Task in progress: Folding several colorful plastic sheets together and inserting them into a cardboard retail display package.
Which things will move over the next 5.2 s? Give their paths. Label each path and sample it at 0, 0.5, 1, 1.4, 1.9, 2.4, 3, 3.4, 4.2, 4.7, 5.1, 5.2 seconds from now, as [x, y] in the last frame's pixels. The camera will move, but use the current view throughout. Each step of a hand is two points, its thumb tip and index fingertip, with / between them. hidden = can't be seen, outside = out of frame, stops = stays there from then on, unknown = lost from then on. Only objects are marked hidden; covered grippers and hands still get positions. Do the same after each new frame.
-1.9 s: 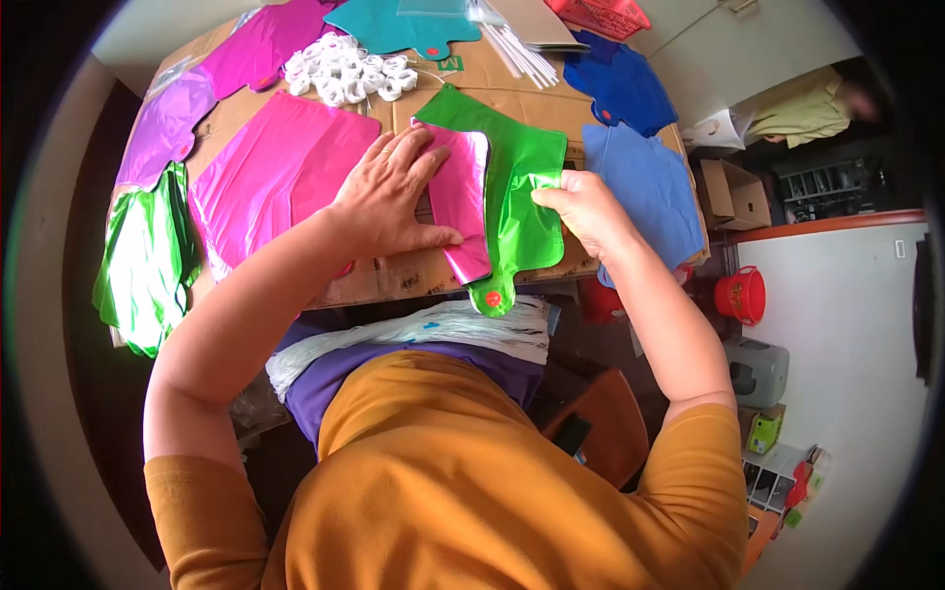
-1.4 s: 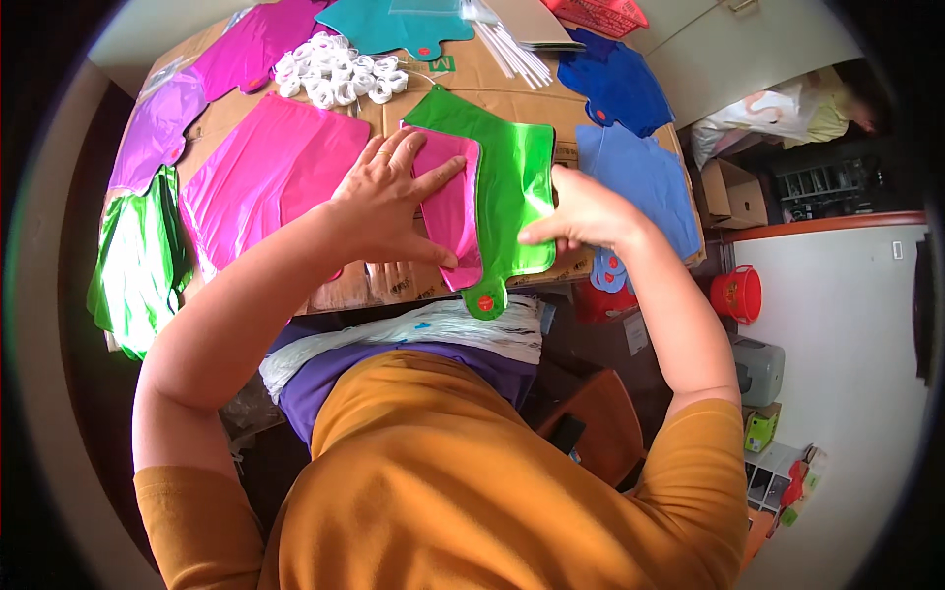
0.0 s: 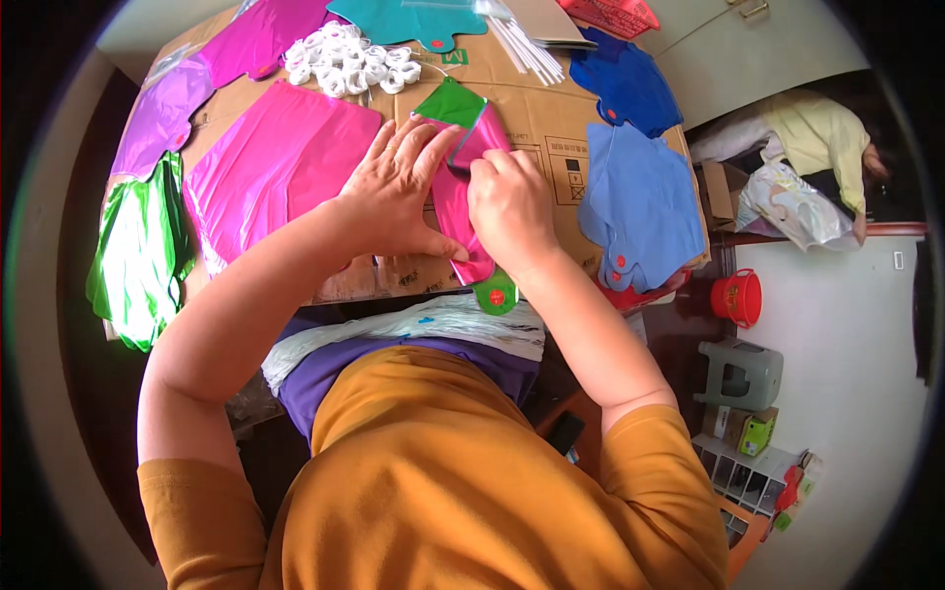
stack of pink and green foil balloon sheets: [467, 189] [460, 161] [473, 193] stops
left hand: [458, 251]/[460, 129] [454, 252]/[457, 129] [453, 253]/[457, 138] [453, 253]/[459, 136] [454, 256]/[458, 139] [456, 257]/[457, 137] [462, 257]/[471, 148] [460, 259]/[459, 149] [459, 261]/[458, 148] [457, 259]/[453, 147] [454, 259]/[458, 148] [455, 258]/[462, 148]
right hand: [475, 178]/[479, 180] [442, 170]/[451, 165] [484, 160]/[472, 143] [461, 190]/[472, 126] [541, 241]/[529, 188] [474, 197]/[478, 144] [470, 200]/[476, 148] [464, 193]/[473, 126] [536, 343]/[518, 295] [469, 155]/[473, 108] [497, 278]/[484, 202] [514, 297]/[492, 233]

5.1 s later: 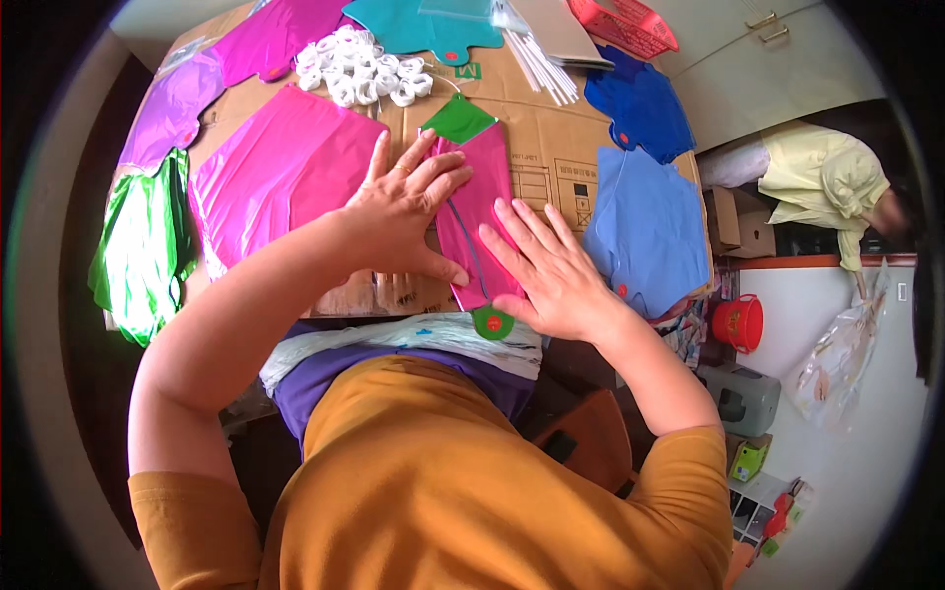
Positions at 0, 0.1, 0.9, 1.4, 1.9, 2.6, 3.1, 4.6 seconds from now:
stack of pink and green foil balloon sheets: [475, 211] [477, 213] [470, 212] [479, 213] [481, 213] [487, 241] [472, 231] [495, 212]
left hand: [454, 278]/[465, 165] [454, 277]/[469, 166] [458, 281]/[469, 166] [462, 281]/[471, 168] [459, 279]/[481, 160] [473, 248]/[484, 240] [449, 203]/[462, 211] [439, 213]/[402, 138]
right hand: [495, 300]/[487, 224] [512, 320]/[493, 255] [475, 260]/[484, 183] [538, 265]/[522, 215] [490, 197]/[488, 197] [505, 246]/[497, 242] [490, 227]/[483, 227] [517, 207]/[509, 197]

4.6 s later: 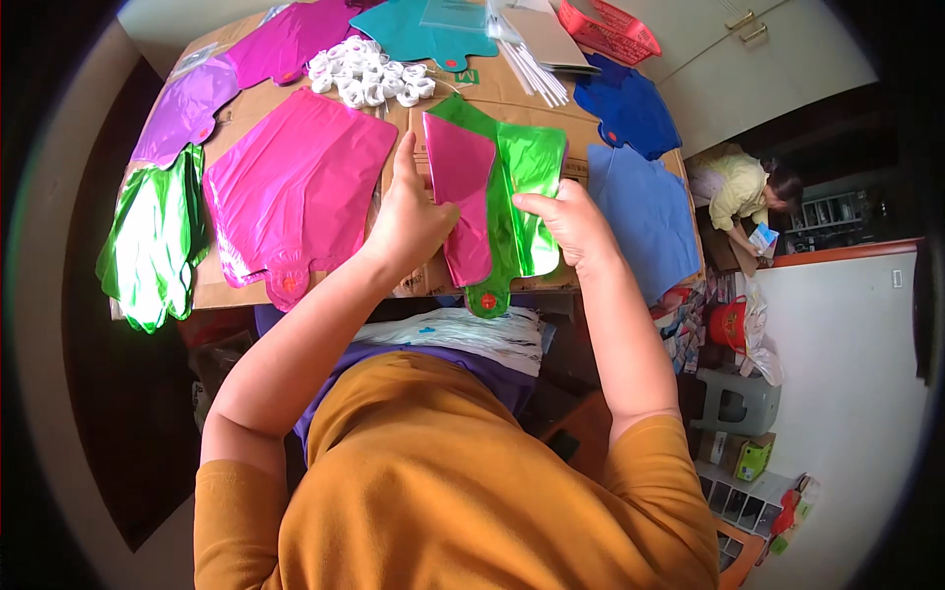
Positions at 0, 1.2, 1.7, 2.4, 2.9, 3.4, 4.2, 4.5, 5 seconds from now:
stack of pink and green foil balloon sheets: [495, 204] [491, 206] [491, 204] [493, 202] [491, 207] [494, 205] [496, 203] [478, 202] [467, 180]
left hand: [443, 205]/[409, 137] [462, 242]/[454, 158] [466, 246]/[456, 159] [459, 236]/[466, 157] [451, 262]/[468, 162] [454, 268]/[470, 162] unknown
right hand: [515, 198]/[507, 191] [519, 201]/[515, 194] [529, 155]/[526, 160] [533, 159]/[532, 159] [532, 207]/[540, 198] [538, 204]/[542, 203] [537, 184]/[544, 180] [502, 183]/[508, 173] [465, 185]/[471, 166]

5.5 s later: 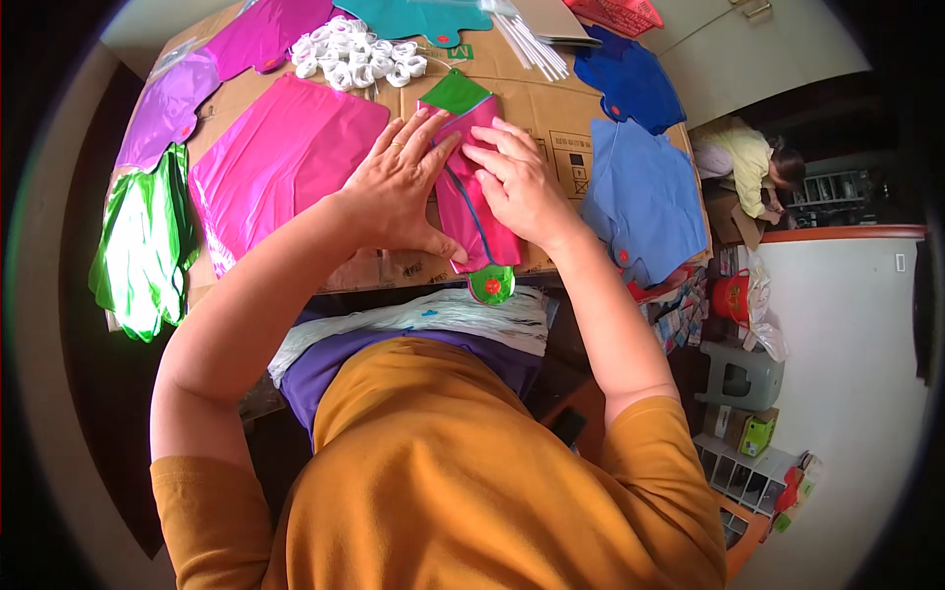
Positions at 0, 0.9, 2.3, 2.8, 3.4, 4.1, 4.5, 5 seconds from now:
stack of pink and green foil balloon sheets: [471, 189] [469, 186] [490, 171] [487, 228] [454, 299] [460, 295] [492, 222] [471, 260]
left hand: [455, 253]/[454, 129] [455, 254]/[453, 135] [453, 198]/[409, 114] [463, 238]/[472, 238] [422, 234]/[436, 242] [434, 230]/[442, 236] [423, 244]/[457, 225] [439, 253]/[447, 247]
right hand: [482, 170]/[470, 148] [471, 162]/[475, 110] [497, 171]/[489, 169] [514, 250]/[496, 243] [526, 264]/[506, 217] [506, 313]/[511, 247] [498, 265]/[489, 250] [507, 251]/[492, 266]

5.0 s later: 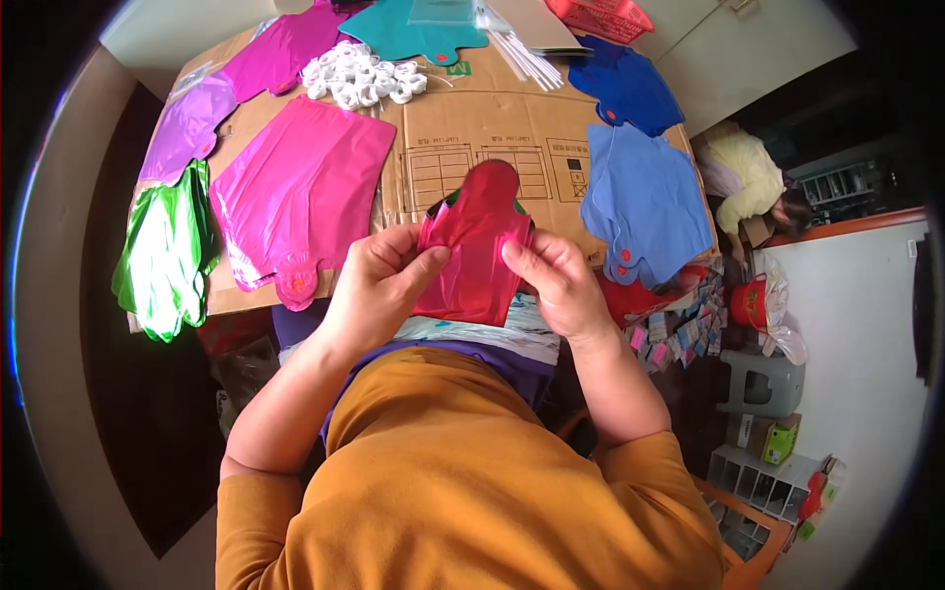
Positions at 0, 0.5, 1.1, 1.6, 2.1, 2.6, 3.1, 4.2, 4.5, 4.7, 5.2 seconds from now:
stack of pink and green foil balloon sheets: [472, 258] [475, 308] [491, 237] [500, 220] [590, 138] [647, 145] [649, 150] [676, 118] [539, 196] [510, 227] [472, 263]
cardboard display card with blue barcode flap: [537, 24] [537, 24] [537, 24] [537, 24] [537, 24] [537, 24] [538, 21] [548, 35] [471, 225] [461, 228] [461, 220]
left hand: [442, 252]/[450, 248] [432, 266]/[460, 262] [432, 230]/[460, 227] [447, 224]/[455, 224] [526, 87]/[518, 91] [539, 46]/[534, 44] [535, 41]/[533, 39] [509, 50]/[523, 39] [433, 304]/[446, 284] [426, 333]/[407, 306] [462, 293]/[473, 290]
right hand: [505, 247]/[493, 263] [526, 280]/[508, 283] [500, 253]/[499, 228] [517, 244]/[498, 228] [598, 155]/[596, 157] [653, 159]/[651, 166] [657, 165]/[652, 169] [684, 133]/[675, 124] [556, 211]/[549, 206] [526, 245]/[520, 242] [488, 272]/[484, 265]

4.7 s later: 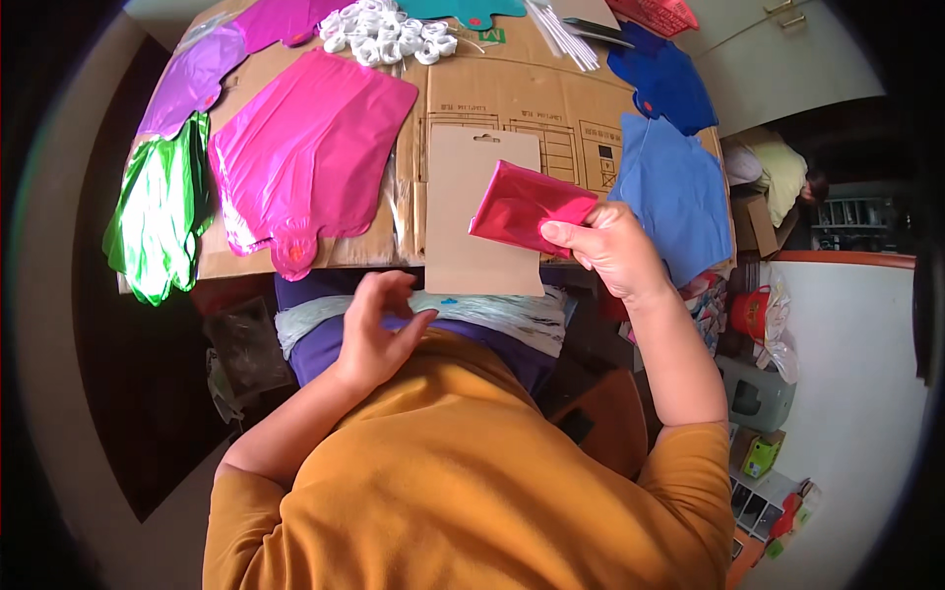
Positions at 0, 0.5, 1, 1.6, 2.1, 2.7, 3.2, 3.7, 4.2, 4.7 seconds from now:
stack of pink and green foil balloon sheets: [532, 211] [485, 244] [503, 237] [488, 238] [476, 245] [475, 245] [471, 251] [485, 247] [490, 258] [487, 275]
cardboard display card with blue barcode flap: [478, 206] [479, 198] [504, 212] [505, 215] [502, 220] [500, 218] [495, 225] [496, 223] [493, 227] [500, 242]
small coil of white ribbon: [444, 44] [444, 44] [444, 44] [444, 44] [444, 44] [444, 44] [444, 44] [444, 44] [468, 40] [546, 190]
left hand: [428, 314]/[410, 284] [471, 276]/[484, 273] [479, 261]/[489, 271] [475, 263]/[492, 266] [472, 267]/[494, 276] [455, 245]/[488, 261] [475, 271]/[491, 270] [473, 272]/[486, 272] [468, 279]/[482, 282] [458, 289]/[473, 295]
right hand: [547, 233]/[540, 228] [502, 257]/[498, 248] [511, 269]/[516, 267] [489, 260]/[456, 204] [487, 279]/[449, 221] [485, 276]/[445, 219] [488, 288]/[442, 231] [494, 269]/[439, 208] [476, 46]/[477, 43] [553, 180]/[548, 181]

